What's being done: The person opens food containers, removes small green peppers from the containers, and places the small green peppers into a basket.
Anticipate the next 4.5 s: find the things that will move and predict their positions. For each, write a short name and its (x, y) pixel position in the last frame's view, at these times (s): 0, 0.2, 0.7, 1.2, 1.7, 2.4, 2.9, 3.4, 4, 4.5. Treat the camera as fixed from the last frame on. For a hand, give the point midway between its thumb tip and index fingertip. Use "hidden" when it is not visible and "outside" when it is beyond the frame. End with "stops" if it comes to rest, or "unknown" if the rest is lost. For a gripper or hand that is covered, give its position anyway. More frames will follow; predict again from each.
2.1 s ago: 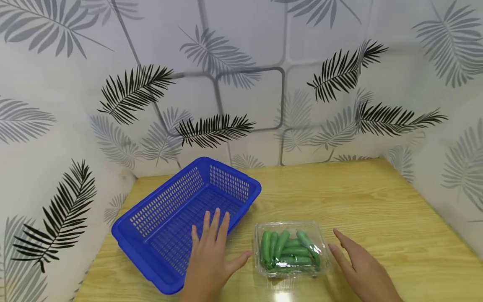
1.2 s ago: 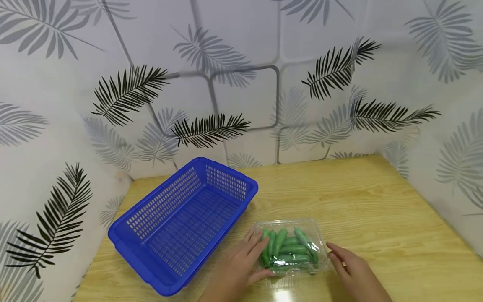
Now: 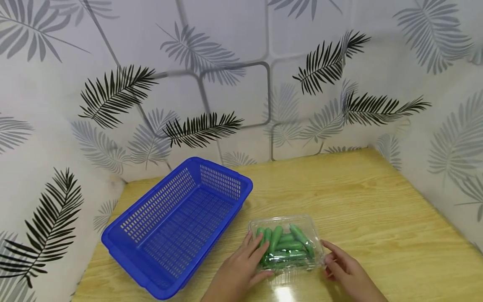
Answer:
clear plastic clamshell container: (286, 244) (286, 244) (286, 243) (287, 244) (288, 245) (287, 242) (287, 238) (287, 235) stops
left hand: (269, 249) (269, 248) (271, 244) (270, 243) (265, 227) (257, 209) (254, 203) (255, 202) (257, 204) (257, 205)

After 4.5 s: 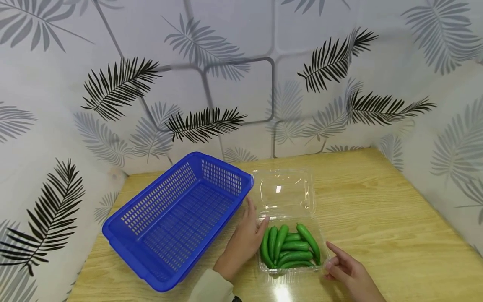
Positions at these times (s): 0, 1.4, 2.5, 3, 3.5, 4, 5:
blue plastic basket: (180, 220) (180, 220) (180, 220) (182, 218) (182, 218) (186, 221) (198, 228)
small green pepper: (310, 239) (310, 239) (310, 239) (309, 230) (308, 229) (308, 227) (280, 231)
left hand: (258, 202) (259, 215) (182, 230) (134, 230) (131, 232) (136, 235) (153, 244)
right hand: (322, 246) (331, 234) (313, 224) (308, 224) (308, 228) (306, 224) (283, 224)

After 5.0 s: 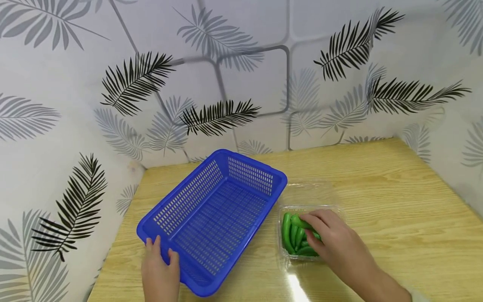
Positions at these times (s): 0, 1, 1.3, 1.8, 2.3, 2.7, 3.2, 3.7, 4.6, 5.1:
small green pepper: (303, 225) (243, 244) (234, 245) (225, 256) (217, 269) (225, 270) (226, 271) (228, 271) (231, 262) (231, 262)
left hand: (171, 235) (188, 245) stops
right hand: (299, 217) (247, 234) (239, 236) (228, 243) (222, 253) (227, 257) (227, 260) (227, 262) (218, 245) (248, 232)

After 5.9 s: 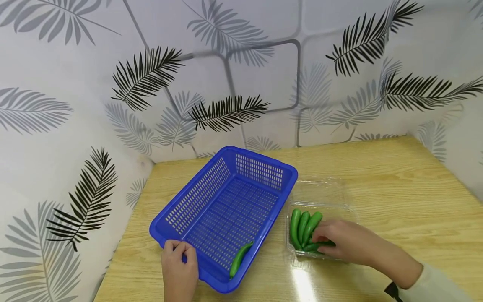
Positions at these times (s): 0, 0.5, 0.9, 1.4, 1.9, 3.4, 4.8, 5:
small green pepper: (317, 247) (319, 247) (319, 246) (319, 240) (311, 227) (232, 238) (227, 252) (228, 254)
right hand: (313, 241) (324, 244) (323, 243) (325, 236) (316, 226) (245, 229) (239, 239) (240, 237)

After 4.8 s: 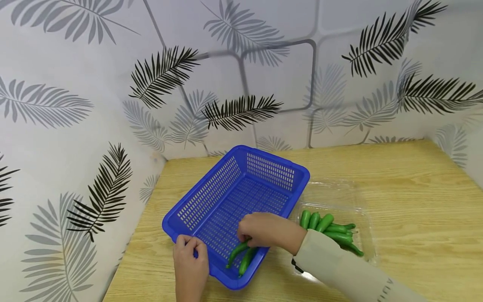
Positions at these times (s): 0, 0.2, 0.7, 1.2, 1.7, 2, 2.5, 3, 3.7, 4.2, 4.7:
small green pepper: (325, 223) (325, 223) (325, 223) (325, 223) (325, 223) (325, 223) (322, 229) (319, 234) (320, 230) (320, 229) (317, 225)
right hand: (249, 238) (251, 236) (249, 236) (250, 235) (242, 223) (255, 215) (287, 213) (314, 219) stops

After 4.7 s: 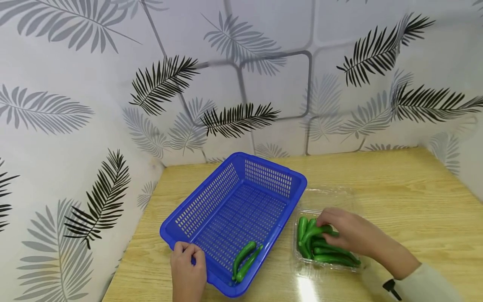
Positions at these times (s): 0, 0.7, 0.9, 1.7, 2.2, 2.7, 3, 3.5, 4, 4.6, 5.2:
small green pepper: (315, 231) (286, 218) (275, 220) (244, 251) (239, 260) (239, 263) (239, 263) (239, 261) stops
right hand: (315, 225) (289, 213) (280, 215) (254, 236) (246, 245) (247, 247) (249, 248) (248, 247) (244, 235) (279, 224) (324, 240)

